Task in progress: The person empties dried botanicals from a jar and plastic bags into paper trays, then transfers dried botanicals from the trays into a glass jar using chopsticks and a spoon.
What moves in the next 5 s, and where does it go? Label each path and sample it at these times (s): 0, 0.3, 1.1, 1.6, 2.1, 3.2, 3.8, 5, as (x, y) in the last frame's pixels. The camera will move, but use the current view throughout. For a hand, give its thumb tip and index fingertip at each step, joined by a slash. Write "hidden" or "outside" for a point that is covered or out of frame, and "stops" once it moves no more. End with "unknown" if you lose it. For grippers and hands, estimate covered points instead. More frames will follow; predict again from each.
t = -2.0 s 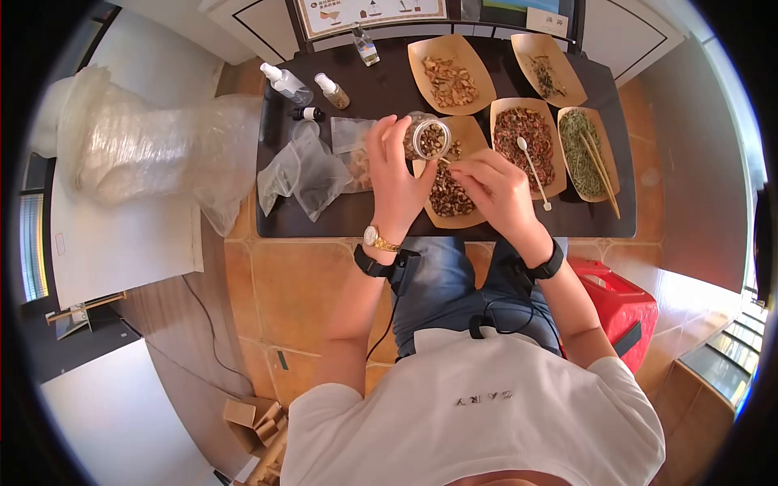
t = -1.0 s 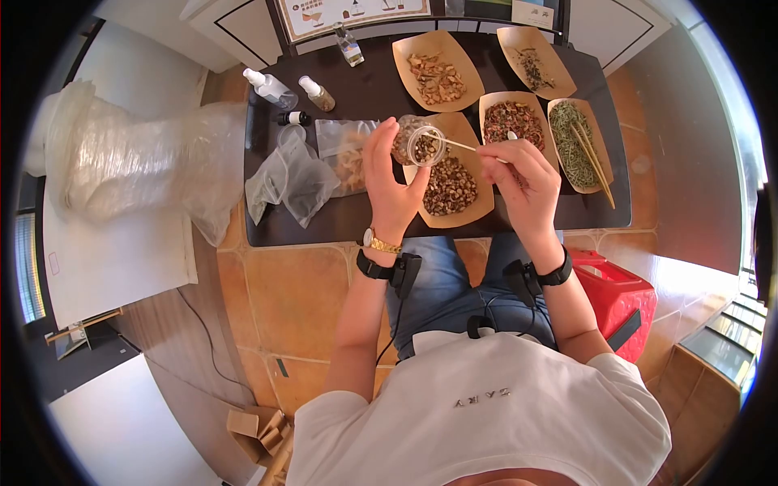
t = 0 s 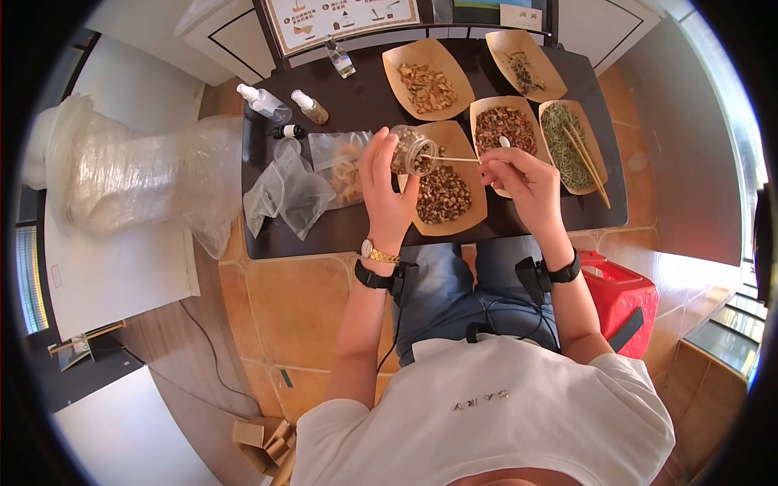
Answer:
small clear glass jar: (413, 152) (415, 152) (419, 154) (418, 157) (422, 153) (427, 153) (363, 104) (365, 103)
long white spoon: (459, 159) (456, 163) (455, 164) (465, 177) (474, 172) (480, 186) (452, 176) (450, 183)
clear plastic bag for tan chips: (338, 168) (338, 168) (338, 168) (338, 168) (338, 168) (338, 168) (338, 168) (361, 172)
left hand: (414, 169)/(393, 136) (413, 171)/(403, 137) (411, 176)/(416, 144) (405, 175)/(429, 150) (408, 175)/(444, 158) (409, 169)/(437, 152) (378, 121)/(341, 97) (349, 143)/(346, 131)
right hand: (493, 163)/(484, 157) (488, 169)/(478, 159) (487, 184)/(469, 167) (499, 193)/(486, 179) (504, 190)/(493, 176) (507, 206)/(500, 195) (482, 203)/(471, 185) (474, 217)/(462, 198)

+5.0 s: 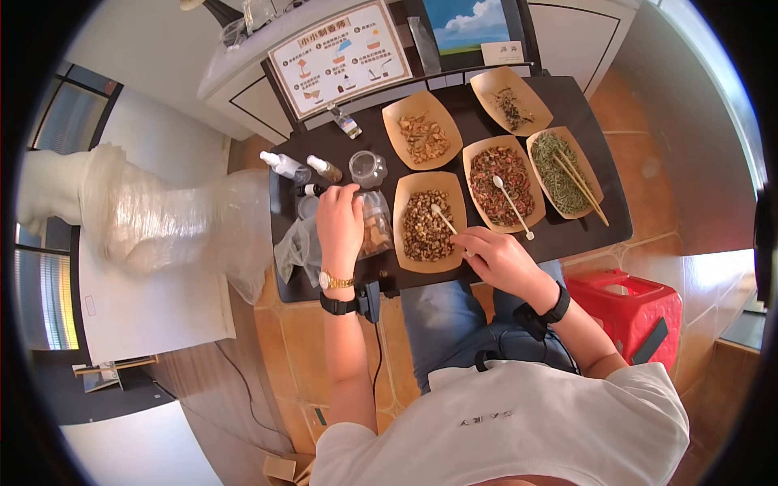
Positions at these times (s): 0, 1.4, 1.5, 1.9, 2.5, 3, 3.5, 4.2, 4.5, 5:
clear plastic bag for tan chips: (371, 224) (400, 144) (390, 136) (391, 145) (407, 138) (416, 122) (422, 118) (400, 112) (393, 111) (365, 190)
left hand: (358, 199)/(355, 189) (412, 170)/(356, 143) (393, 163)/(367, 146) (370, 139)/(394, 130) (382, 127)/(396, 121) (393, 109)/(404, 104) (400, 106)/(405, 99) (379, 98)/(384, 90) (372, 97)/(372, 87) (334, 196)/(339, 186)
right hand: (470, 255)/(457, 238) (433, 157)/(439, 148) (426, 144)/(433, 137) (441, 144)/(437, 121) (527, 185)/(528, 146) (543, 197)/(546, 159) (544, 202)/(545, 168) (537, 211)/(534, 179) (535, 216)/(532, 185) (538, 220)/(536, 191)

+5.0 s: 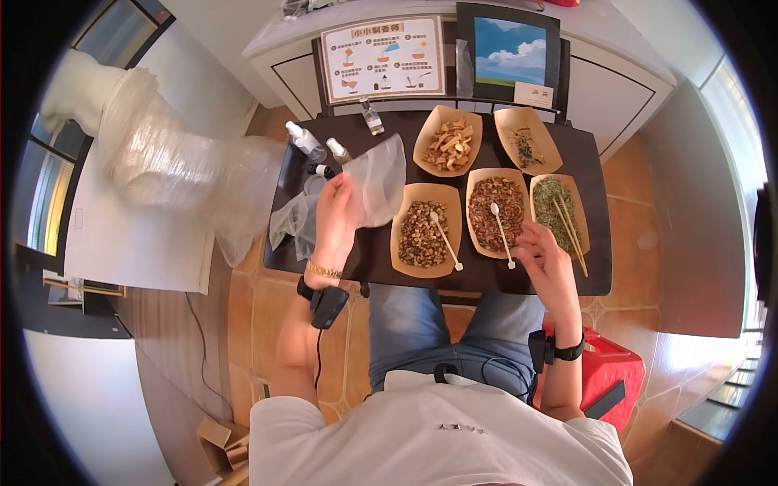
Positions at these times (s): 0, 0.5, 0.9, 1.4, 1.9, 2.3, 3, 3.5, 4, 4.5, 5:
clear plastic bag for tan chips: (373, 182) (335, 219) (365, 220) stops
clear plastic bag for black strips: (305, 228) (305, 228) (305, 228) (305, 228) (304, 235) (298, 224) (416, 180) (530, 119) (510, 133) (505, 130) (509, 125)
left hand: (344, 180)/(350, 173) (320, 207)/(314, 188) (338, 226)/(331, 215) (307, 255)/(300, 240) (271, 238)/(275, 231) (260, 232)/(265, 225) (370, 158)/(380, 154) (535, 151)/(534, 137) (506, 116)/(509, 126) (504, 116)/(496, 116) (508, 115)/(490, 103)
right hand: (522, 250)/(527, 224) (504, 252)/(506, 227) (513, 261)/(513, 236) (521, 245)/(520, 230) (537, 248)/(538, 235) (557, 212)/(558, 195) (549, 145)/(555, 127) (537, 146)/(530, 136) (539, 138)/(523, 131) (543, 108)/(526, 115) (538, 110)/(527, 115)

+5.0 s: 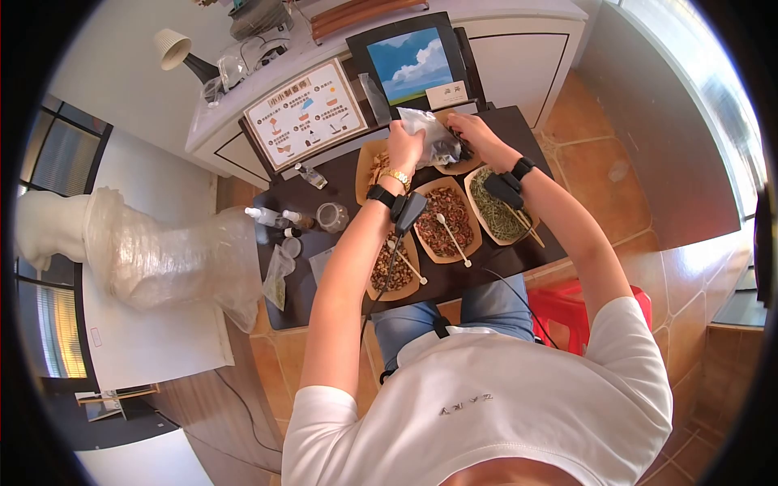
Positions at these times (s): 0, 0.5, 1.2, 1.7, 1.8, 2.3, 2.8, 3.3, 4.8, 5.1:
clear plastic bag for black strips: (429, 137) (429, 134) (430, 138) (321, 256) (316, 262) (321, 257) stops
clear plastic bag for green herbs: (277, 278) (277, 278) (277, 278) (277, 278) (277, 278) (277, 278) (279, 263) (270, 285) (471, 190) (461, 181)
left hand: (424, 129)/(406, 124) (423, 123)/(405, 120) (418, 130)/(402, 130) (299, 262)/(302, 256) (295, 268)/(294, 263) (292, 266)/(277, 264) (285, 281)/(263, 268) (260, 288)/(252, 271) (431, 187)/(480, 174) (407, 162)/(428, 147)
right hand: (447, 116)/(442, 121) (464, 128)/(462, 121) (477, 134)/(474, 122) (516, 163)/(509, 151) (509, 166)/(502, 155) (484, 189)/(479, 175) (515, 207)/(522, 184) (512, 207)/(518, 183) (483, 213)/(478, 204) (491, 210)/(489, 191)

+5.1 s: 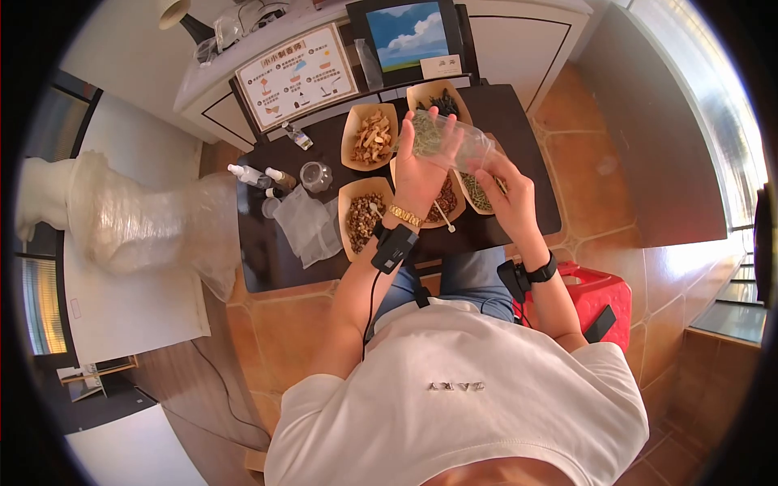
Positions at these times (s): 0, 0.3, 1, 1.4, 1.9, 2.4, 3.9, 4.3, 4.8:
clear plastic bag for green herbs: (450, 142) (465, 149) (480, 150) (488, 144) (503, 143) (505, 151) (434, 168) (393, 221) (275, 230)
left hand: (396, 121)/(419, 108) (444, 134)/(425, 116) (491, 146)/(465, 111) (502, 145)/(485, 108) (522, 164)/(499, 110) (466, 187)/(438, 126) (409, 162)/(413, 139) (376, 191)/(374, 182) (259, 229)/(260, 230)
right hand: (478, 173)/(477, 155) (492, 173)/(503, 151) (489, 185)/(499, 166) (490, 184)/(500, 163) (475, 168)/(513, 127) (485, 164)/(516, 132) (474, 156)/(473, 139) (441, 171)/(438, 173) (407, 232)/(401, 223)

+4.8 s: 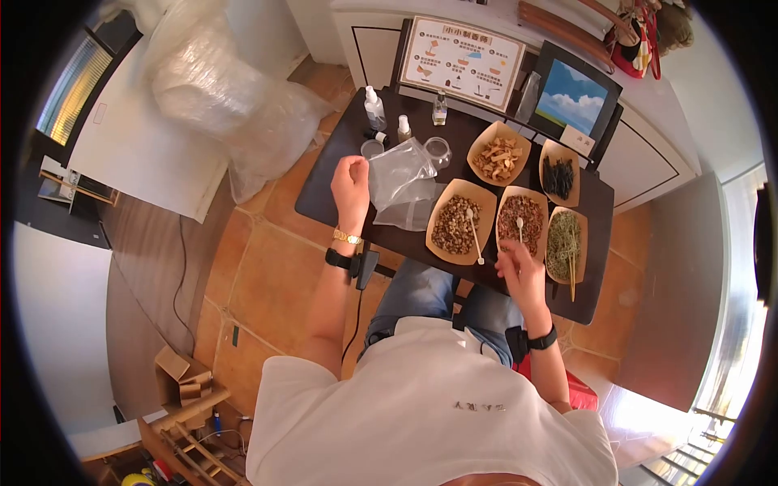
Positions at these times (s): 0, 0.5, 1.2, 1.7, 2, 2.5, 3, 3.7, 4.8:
left hand: (364, 161)/(363, 163) (422, 194)/(421, 168) (417, 204)/(419, 177) (396, 167)/(394, 162) (408, 167)/(398, 156) (406, 157)/(403, 155) (443, 143)/(440, 142) (575, 210)/(575, 209) (478, 146)/(488, 136)
right hand: (503, 254)/(501, 244) (531, 277)/(530, 271) (588, 261)/(596, 252) (592, 258)/(594, 249) (593, 259)/(594, 252) (592, 258)/(594, 251) (589, 259)/(592, 253) (587, 258)/(592, 252) (602, 235)/(586, 233)

